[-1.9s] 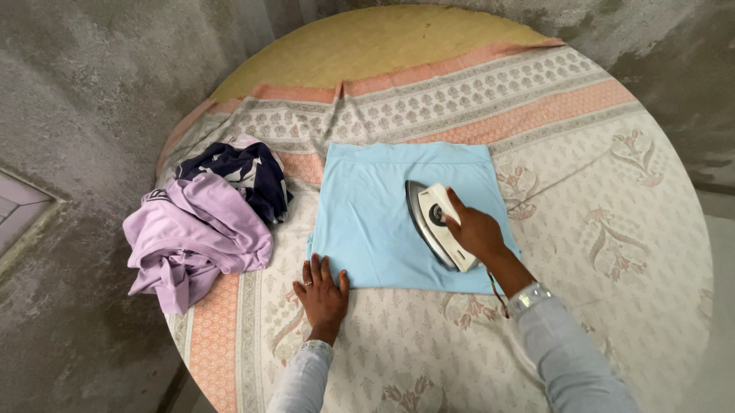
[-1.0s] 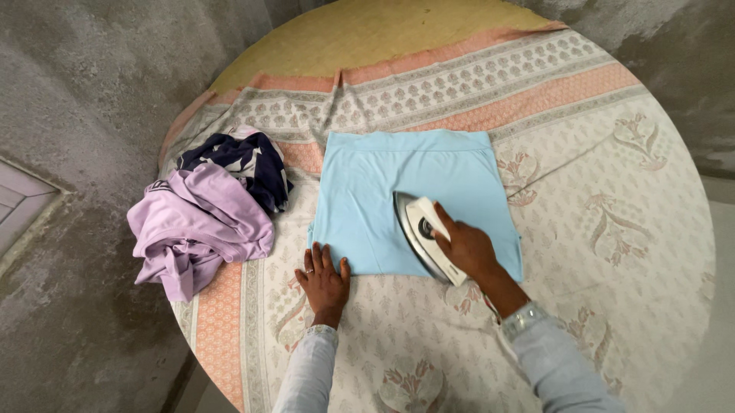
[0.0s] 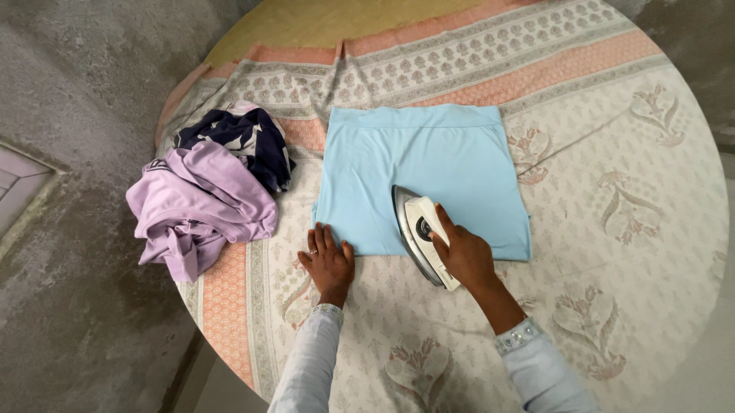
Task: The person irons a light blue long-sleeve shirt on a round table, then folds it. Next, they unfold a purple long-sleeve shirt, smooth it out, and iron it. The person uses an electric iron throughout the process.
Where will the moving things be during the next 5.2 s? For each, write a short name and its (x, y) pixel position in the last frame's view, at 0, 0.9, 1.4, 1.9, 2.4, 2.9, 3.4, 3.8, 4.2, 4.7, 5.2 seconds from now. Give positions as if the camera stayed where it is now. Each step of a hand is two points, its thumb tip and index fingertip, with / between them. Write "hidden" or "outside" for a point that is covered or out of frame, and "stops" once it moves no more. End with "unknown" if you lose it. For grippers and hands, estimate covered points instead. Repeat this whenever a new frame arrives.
white electric iron: (424, 237) (397, 187) (400, 163) (396, 155) (366, 166) (363, 174) (366, 179) (405, 191) (560, 292) (564, 317) (571, 316)
left hand: (344, 242)/(325, 226) (341, 249)/(323, 230) (339, 248)/(322, 229) (339, 246)/(322, 226) (340, 245)/(323, 225) (340, 246)/(324, 226) (340, 245)/(323, 225) (338, 246)/(321, 226) (335, 245)/(320, 225) (334, 242)/(317, 226) (346, 237)/(308, 223)
right hand: (431, 235)/(440, 202) (403, 178)/(407, 147) (406, 152)/(409, 122) (401, 143)/(405, 115) (369, 154)/(367, 126) (367, 163)/(363, 135) (370, 170)/(368, 141) (425, 183)/(437, 155) (601, 296)/(597, 282) (601, 337)/(592, 329) (543, 294)/(549, 283)

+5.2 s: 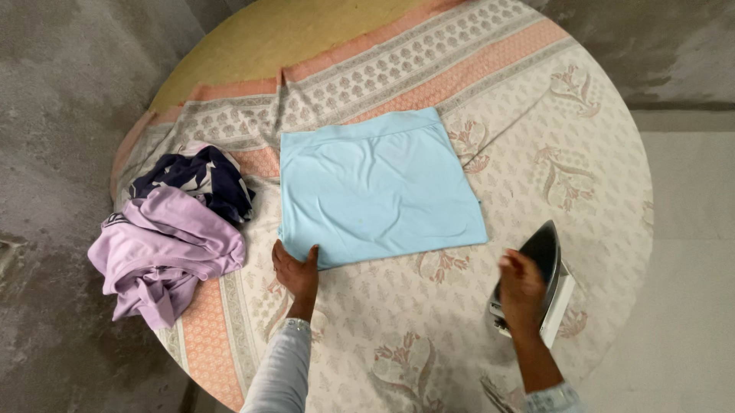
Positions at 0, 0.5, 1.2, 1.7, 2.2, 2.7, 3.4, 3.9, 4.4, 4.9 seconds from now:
folded light blue shirt: (374, 188) (372, 188) (414, 184) (517, 137) (547, 83) (514, 101) stops
left hand: (317, 249)/(277, 243) (309, 235)/(306, 238) (304, 203)/(294, 191) (430, 113)/(419, 103) (516, 157)/(498, 148) (389, 220)/(388, 211) (310, 156)/(287, 142) (270, 125)/(253, 121) (244, 99)/(221, 96) (229, 215)/(199, 202)
right hand: (502, 262)/(507, 252) (454, 210)/(457, 226) (543, 142)/(537, 138) (683, 20)/(654, 28) (663, 59)/(670, 59) (572, 86)/(584, 75) (371, 146)/(384, 119) (369, 108)/(381, 94) (366, 100)/(376, 76) (339, 175)/(350, 147)

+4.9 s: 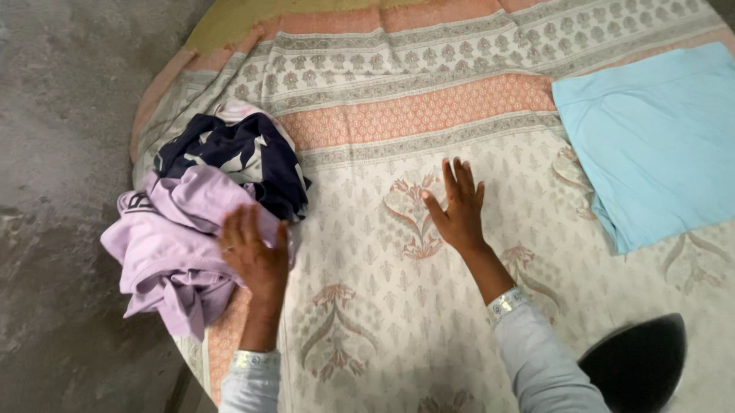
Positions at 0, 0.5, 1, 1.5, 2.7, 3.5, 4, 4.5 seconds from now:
purple long-sleeve shirt: (184, 247) (199, 239) (538, 335) (573, 358) (550, 366) outside outside outside
left hand: (286, 224)/(253, 205) (184, 257)/(172, 263) outside (540, 377)/(535, 341) (394, 293)/(409, 274) unknown
right hand: (426, 195)/(449, 161) (400, 330)/(417, 281) (620, 339)/(614, 289) outside outside unknown

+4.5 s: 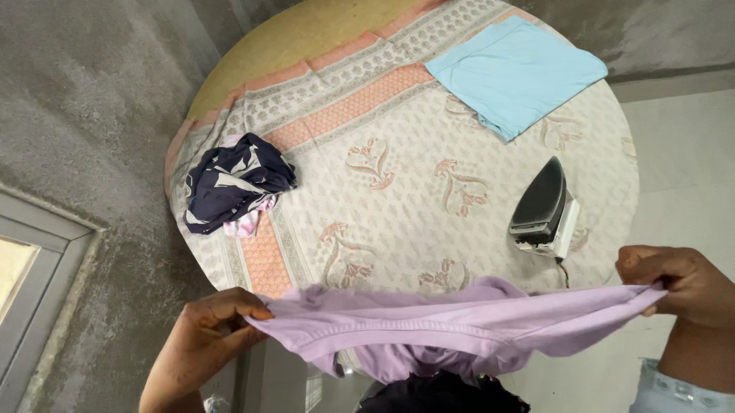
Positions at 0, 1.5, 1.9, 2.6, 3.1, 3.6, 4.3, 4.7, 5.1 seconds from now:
purple long-sleeve shirt: (431, 327) (410, 231) (402, 225) (399, 226) (397, 234) (392, 237) (382, 228) (387, 221) (384, 220)
left hand: (263, 329)/(270, 315) (328, 145)/(321, 143) (313, 265)/(301, 271) (282, 219)/(275, 208) (262, 288)/(260, 288) (239, 300)/(241, 299) (158, 314)/(156, 306) (187, 313)/(183, 304) (182, 296)/(190, 296)
right hand: (640, 311)/(626, 287) (465, 127)/(475, 128) (395, 178)/(397, 170) (298, 218)/(293, 217) (305, 196)/(299, 193) (324, 198)/(320, 199) (328, 175)/(327, 179) (335, 170)/(329, 163) (325, 170)/(322, 165)

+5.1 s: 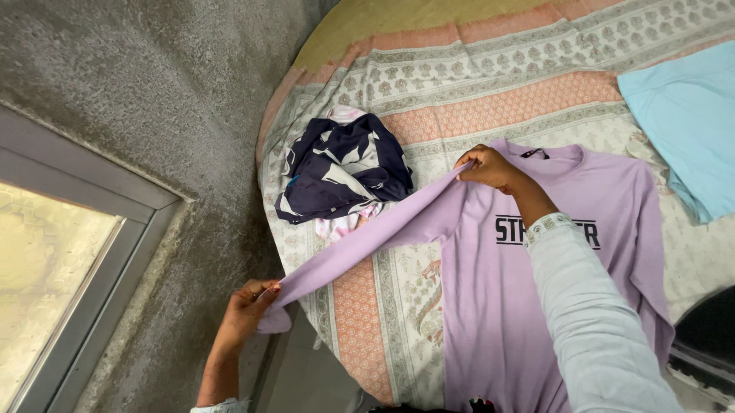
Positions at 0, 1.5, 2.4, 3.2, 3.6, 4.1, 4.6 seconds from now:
purple long-sleeve shirt: (528, 275) (553, 279) (551, 273) (618, 299) (615, 289) (634, 274) (638, 270)
left hand: (277, 289)/(282, 287) (405, 234)/(398, 208) (633, 303)/(624, 296) (713, 259)/outside outside (689, 185)/(687, 174) (663, 197)/(657, 183)
right hand: (459, 178)/(455, 168) (476, 254)/(478, 236) (672, 269)/(684, 265) outside outside outside outside

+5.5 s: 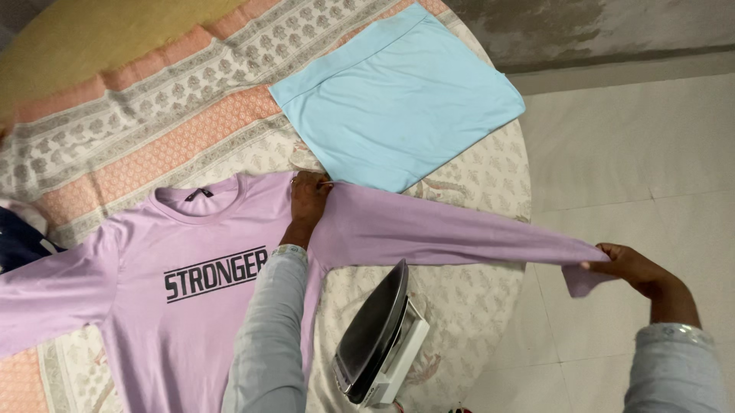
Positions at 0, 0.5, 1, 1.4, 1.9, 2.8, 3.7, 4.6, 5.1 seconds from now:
purple long-sleeve shirt: (212, 307) (214, 303) (214, 307) (209, 315) (209, 315) (225, 328) (207, 364) (209, 358) (258, 305)
left hand: (329, 185)/(325, 180) (331, 182)/(325, 179) (306, 189)/(300, 169) (295, 185)/(273, 171) (267, 306)/(246, 292) outside outside outside (116, 339)/(116, 339)
right hand: (582, 264)/(586, 259) (623, 248)/(619, 245) (558, 247)/(575, 252) (525, 250)/(514, 251) (459, 295)/(468, 283) outside/(308, 410) outside outside (328, 246)/(336, 253)

